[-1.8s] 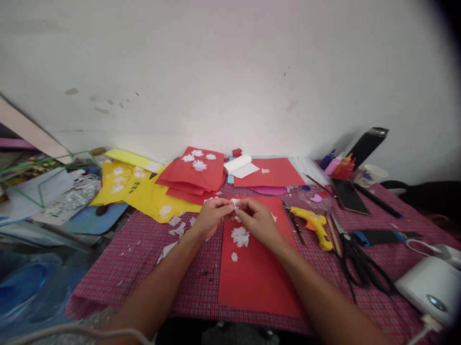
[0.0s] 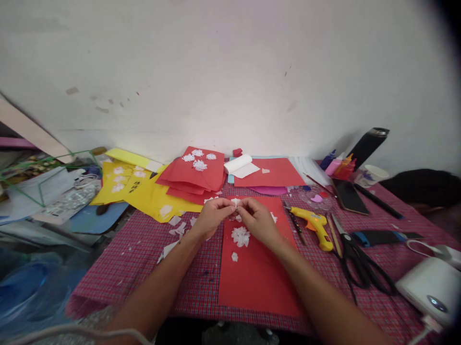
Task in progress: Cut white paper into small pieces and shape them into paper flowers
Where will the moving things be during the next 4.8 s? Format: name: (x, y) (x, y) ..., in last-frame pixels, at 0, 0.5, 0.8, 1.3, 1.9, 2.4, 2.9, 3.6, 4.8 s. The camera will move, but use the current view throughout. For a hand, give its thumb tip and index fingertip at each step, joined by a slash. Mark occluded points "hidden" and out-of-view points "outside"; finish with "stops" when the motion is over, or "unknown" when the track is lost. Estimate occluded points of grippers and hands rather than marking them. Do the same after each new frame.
small stack of white paper squares: (236, 203) (235, 202) (236, 203) (235, 203) (235, 203) (231, 201) (227, 197) (235, 202) (226, 197)
left hand: (237, 208)/(236, 208) (236, 207)/(234, 209) (236, 208)/(235, 209) (237, 209)/(237, 209) (234, 206)/(232, 208) (230, 203)/(228, 205) (227, 200)/(226, 202) (234, 208)/(237, 207) (226, 200)/(227, 199)
right hand: (240, 208)/(238, 212) (239, 210)/(238, 213) (240, 210)/(239, 215) (241, 209)/(240, 213) (245, 204)/(247, 209) (254, 199)/(255, 202) (244, 212)/(241, 213) (239, 209)/(236, 206) (244, 214)/(236, 209)

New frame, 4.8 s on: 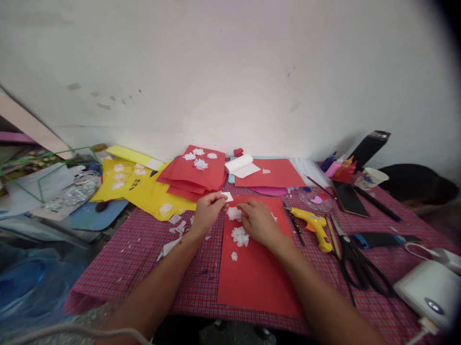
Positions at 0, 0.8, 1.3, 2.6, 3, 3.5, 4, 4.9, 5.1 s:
small stack of white paper squares: (227, 196) (238, 204) (239, 202) (237, 206) (237, 206) (238, 206) (237, 206) (228, 199) (229, 200)
small white paper square: hidden hidden hidden hidden hidden hidden hidden (244, 202) (234, 213)
left hand: (227, 199)/(227, 198) (233, 207)/(235, 207) (238, 210)/(237, 202) (236, 206)/(238, 205) (239, 208)/(238, 205) (238, 208)/(238, 204) (239, 208)/(238, 206) (228, 199)/(226, 195) (228, 199)/(226, 196)
right hand: (245, 214)/(237, 209) (243, 206)/(245, 210) (244, 204)/(245, 210) (239, 209)/(241, 210) (238, 209)/(241, 211) (241, 207)/(245, 214) (239, 210)/(241, 214) (247, 202)/(247, 207) (243, 213)/(237, 212)

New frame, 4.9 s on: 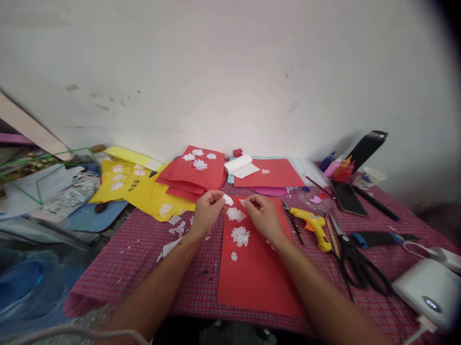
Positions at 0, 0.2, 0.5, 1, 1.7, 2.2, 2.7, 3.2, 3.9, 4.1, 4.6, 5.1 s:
small stack of white paper squares: (228, 199) (229, 200) (232, 204) (234, 207) stops
small white paper square: (243, 202) (233, 214) hidden hidden hidden hidden hidden hidden hidden hidden hidden hidden
left hand: (227, 200)/(225, 196) (228, 200)/(226, 197) (231, 203)/(230, 199) (235, 208)/(236, 201) (236, 208)/(236, 202) (237, 208)/(236, 203) (236, 207)/(236, 202) (236, 208)/(236, 202) (236, 207)/(235, 201) (237, 207)/(235, 202) (236, 208)/(235, 203) (233, 206)/(233, 201)
right hand: (246, 202)/(246, 208) (242, 213)/(236, 213) (244, 208)/(240, 204) (240, 211)/(238, 213) (239, 211)/(238, 213) (238, 212)/(238, 213) (242, 212)/(237, 214) (241, 211)/(238, 213) (240, 212)/(236, 213) (240, 211)/(236, 212) (241, 212)/(238, 212) (243, 205)/(244, 211)

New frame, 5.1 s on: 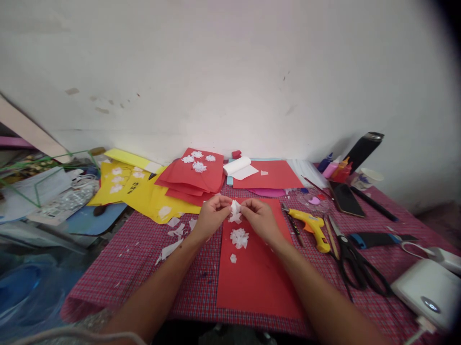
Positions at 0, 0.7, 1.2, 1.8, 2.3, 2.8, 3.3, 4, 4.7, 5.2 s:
small stack of white paper squares: (235, 206) (226, 198) (226, 200) (234, 208) (231, 206) (226, 201) (232, 206) stops
small white paper square: hidden hidden hidden hidden (241, 206) (230, 214) hidden hidden hidden hidden
left hand: (232, 208)/(232, 203) (223, 200)/(220, 196) (225, 201)/(222, 196) (235, 208)/(234, 203) (231, 206)/(229, 201) (224, 201)/(222, 197) (231, 207)/(230, 203) (232, 208)/(233, 203) (234, 210)/(231, 209) (233, 210)/(235, 209)
right hand: (241, 207)/(242, 212) (249, 201)/(249, 205) (246, 209)/(240, 206) (238, 211)/(235, 213) (245, 203)/(244, 208) (240, 214)/(232, 213) (242, 210)/(238, 211) (238, 213)/(236, 214) stops

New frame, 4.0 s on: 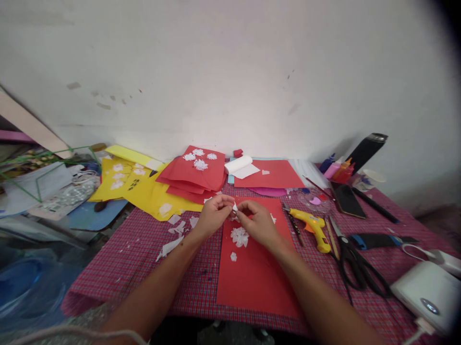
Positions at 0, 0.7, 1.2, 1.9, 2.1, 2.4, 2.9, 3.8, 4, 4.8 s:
left hand: (233, 207)/(234, 201) (235, 208)/(232, 207) (234, 208)/(236, 207) (235, 209)/(238, 208) (236, 210)/(238, 209) (235, 211)/(239, 209) (238, 213)/(240, 209) (238, 213)/(240, 210) (240, 215)/(241, 209) (234, 210)/(236, 206)

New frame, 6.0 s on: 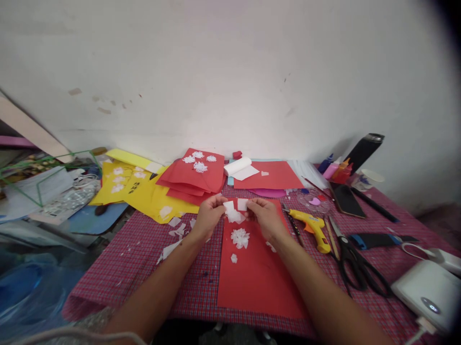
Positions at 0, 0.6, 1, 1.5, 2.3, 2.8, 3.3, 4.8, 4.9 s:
left hand: (226, 208)/(228, 202) (228, 207)/(228, 199) (236, 211)/(235, 204) (235, 209)/(235, 204) (237, 210)/(237, 205) (234, 209)/(234, 203) (231, 206)/(231, 201) (227, 202)/(225, 198) (224, 200)/(222, 196)
right hand: (247, 202)/(249, 209) (244, 208)/(239, 208) (240, 211)/(236, 213) (240, 213)/(236, 214) (240, 212)/(239, 216) (242, 209)/(244, 213) (243, 206)/(246, 210) (247, 202)/(244, 207) (246, 204)/(241, 205)

